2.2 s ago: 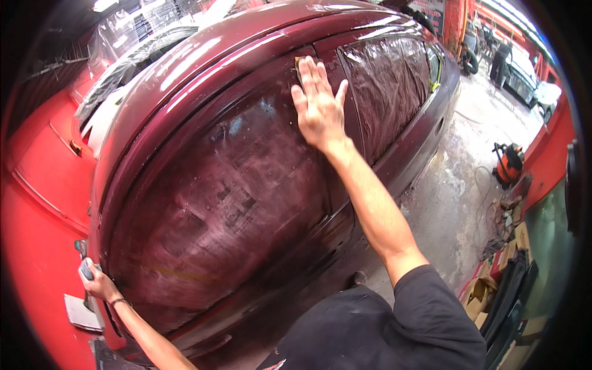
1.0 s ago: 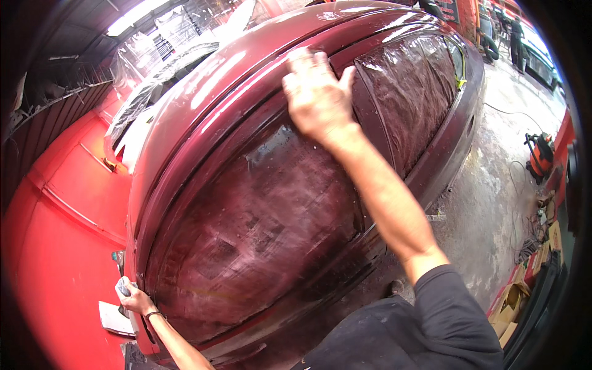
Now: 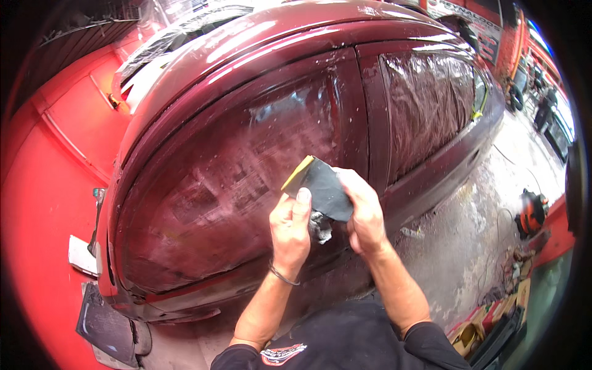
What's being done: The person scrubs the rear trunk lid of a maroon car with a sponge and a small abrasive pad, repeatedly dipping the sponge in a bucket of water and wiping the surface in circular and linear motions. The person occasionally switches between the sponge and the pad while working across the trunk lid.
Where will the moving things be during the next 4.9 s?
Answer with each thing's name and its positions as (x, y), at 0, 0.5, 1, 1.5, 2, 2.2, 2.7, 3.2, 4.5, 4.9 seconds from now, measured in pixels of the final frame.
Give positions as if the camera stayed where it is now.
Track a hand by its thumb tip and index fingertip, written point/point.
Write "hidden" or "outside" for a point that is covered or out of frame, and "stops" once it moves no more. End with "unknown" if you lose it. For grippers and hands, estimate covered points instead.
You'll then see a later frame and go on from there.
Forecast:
yellow sanding sponge wrapped in gray sandpaper: (319, 187) (258, 44) (328, 42) (292, 51) (358, 34) (298, 41) (348, 32) (388, 37) (309, 53) (198, 115)
crumpled gray rag: (319, 227) (428, 140) (350, 5) (233, 27) (410, 13) (436, 23) (432, 23) (429, 22) (426, 20) (426, 17)
left hand: (306, 196)/(316, 193) (262, 51)/(252, 47) (347, 58)/(347, 46) (302, 62)/(298, 52) (369, 48)/(374, 29) (315, 51)/(319, 31) (356, 41)/(353, 27) (396, 46)/(398, 28) (323, 55)/(323, 34) (209, 102)/(206, 91)
right hand: (345, 178)/(325, 171) (433, 127)/(419, 127) (341, 15)/(323, 13) (235, 28)/(238, 29) (399, 11)/(403, 13) (425, 19)/(430, 21) (425, 19)/(428, 21) (422, 19)/(424, 19) (418, 19)/(419, 18) (420, 17)/(416, 14)

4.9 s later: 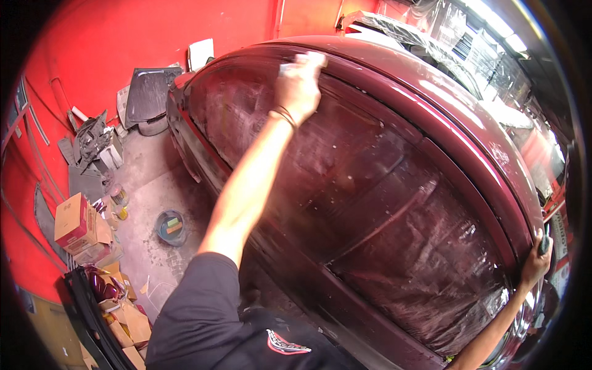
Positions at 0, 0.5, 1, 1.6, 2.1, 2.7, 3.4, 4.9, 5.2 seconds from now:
yellow sanding sponge wrapped in gray sandpaper: (301, 66) (269, 65) (266, 62) (325, 70) (312, 59) (398, 94) (455, 136) (322, 68) (408, 110)
crumpled gray rag: (544, 244) (550, 264) (549, 264) (549, 266) (549, 269) (549, 263) (542, 251) (541, 241) (545, 249)
left hand: (313, 66)/(324, 61) (280, 71)/(283, 58) (273, 66)/(283, 54) (328, 81)/(348, 74) (322, 67)/(340, 63) (394, 107)/(419, 113) (449, 149)/(467, 154) (333, 74)/(346, 63) (398, 118)/(422, 115)
right hand: (541, 236)/(542, 232) (548, 256)/(553, 250) (547, 256)/(550, 250) (547, 258)/(550, 253) (547, 259)/(550, 254) (546, 252)/(549, 254) (541, 236)/(542, 243) (541, 228)/(541, 233) (542, 238)/(544, 235)

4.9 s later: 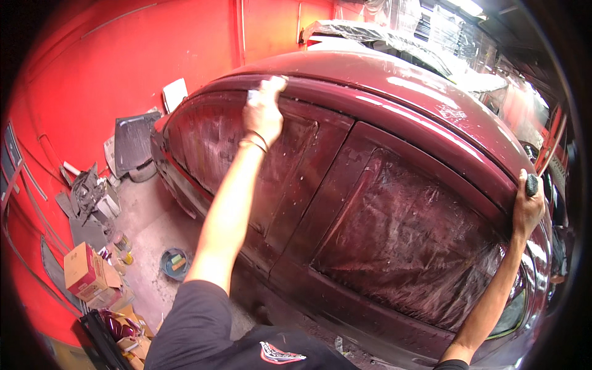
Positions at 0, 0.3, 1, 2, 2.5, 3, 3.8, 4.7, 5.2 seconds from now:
yellow sanding sponge wrapped in gray sandpaper: (265, 91) (344, 104) (293, 92) (213, 90) (217, 94) (210, 94) (215, 85) (349, 99) (439, 136)
crumpled gray rag: (531, 185) (539, 191) (545, 197) (551, 202) (556, 209) (561, 215) (546, 209) (543, 202) (534, 191)
left hand: (274, 93)/(285, 81) (337, 114)/(358, 104) (292, 105)/(292, 88) (220, 97)/(219, 93) (222, 102)/(217, 92) (214, 102)/(213, 95) (210, 93)/(216, 87) (337, 111)/(354, 100) (439, 150)/(444, 135)
right hand: (526, 172)/(528, 177) (531, 181)/(534, 179) (538, 189)/(540, 186) (543, 197)/(551, 198) unknown

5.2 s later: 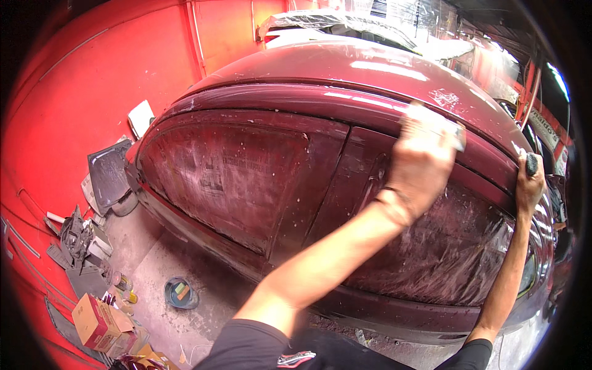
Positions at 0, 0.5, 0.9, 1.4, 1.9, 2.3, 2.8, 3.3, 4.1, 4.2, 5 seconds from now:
yellow sanding sponge wrapped in gray sandpaper: (442, 129) (349, 99) (338, 98) (261, 97) (206, 100) (175, 113) (173, 182) (140, 248) (124, 295) (123, 297) (137, 259)
crumpled gray rag: (531, 164) (528, 161) (529, 163) (536, 161) (382, 88) (417, 87) (240, 144) (195, 227) (174, 278) (182, 292) (166, 269)
left hand: (444, 145)/(447, 128) (354, 113)/(365, 97) (329, 116)/(347, 90) (261, 114)/(262, 92) (201, 114)/(202, 99) (177, 122)/(177, 109) (172, 194)/(172, 186) (136, 348)/(138, 351) (122, 292)/(123, 294) (122, 294)/(124, 296) (137, 260)/(136, 260)
right hand: (524, 153)/(526, 156) (522, 149)/(526, 154) (520, 151)/(523, 154) (528, 151)/(532, 151) (361, 85)/(371, 84) (399, 81)/(405, 78) (236, 166)/(246, 164) (267, 321)/(279, 320) (168, 279)/(176, 282) (176, 293)/(183, 297) (159, 270)/(170, 271)

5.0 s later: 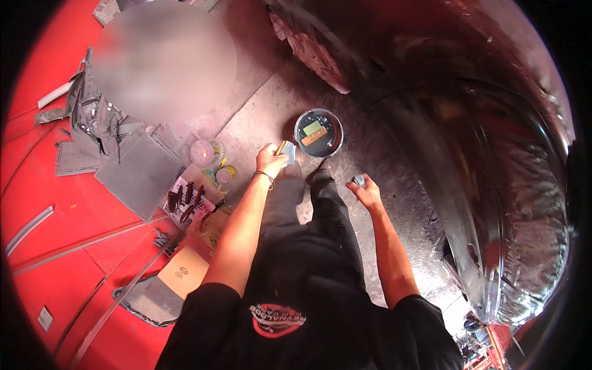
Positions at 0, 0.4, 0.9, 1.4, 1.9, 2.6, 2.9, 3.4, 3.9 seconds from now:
yellow sanding sponge wrapped in gray sandpaper: (286, 152) (308, 143) (307, 143) (303, 147) (353, 164) (469, 215) (552, 265) hidden hidden
crumpled gray rag: (359, 181) (324, 143) (325, 148) (319, 150) (312, 145) (356, 151) (394, 141) hidden hidden
left hand: (288, 155)/(284, 153) (310, 145)/(304, 142) (313, 142)/(307, 139) (305, 145)/(298, 146) (303, 135)/(314, 134) (356, 116)/(369, 139) (403, 117)/(406, 130) unknown
right hand: (348, 185)/(358, 179) (319, 147)/(327, 140) (315, 143)/(320, 138) (313, 150)/(320, 152) (329, 138)/(331, 139) (477, 215)/(479, 213) (550, 269)/(556, 268) unknown

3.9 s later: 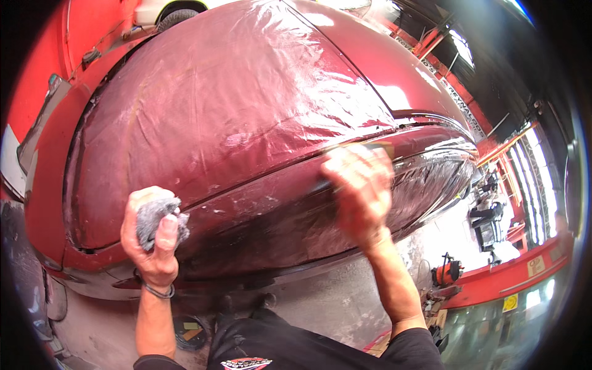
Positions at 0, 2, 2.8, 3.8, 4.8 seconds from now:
yellow sanding sponge wrapped in gray sandpaper: (368, 154) (439, 142) (408, 137) (399, 165) (458, 168)
crumpled gray rag: (159, 222) (133, 230) (124, 228) (122, 222) (129, 199)
left hand: (166, 218)/(162, 201) (125, 219)/(128, 205) (119, 217)/(121, 206) (118, 208)/(122, 198) (145, 189)/(135, 183)
right hand: (344, 179)/(335, 164) (425, 153)/(424, 139) (395, 151)/(395, 138) (390, 174)/(390, 161) (442, 161)/(444, 148)

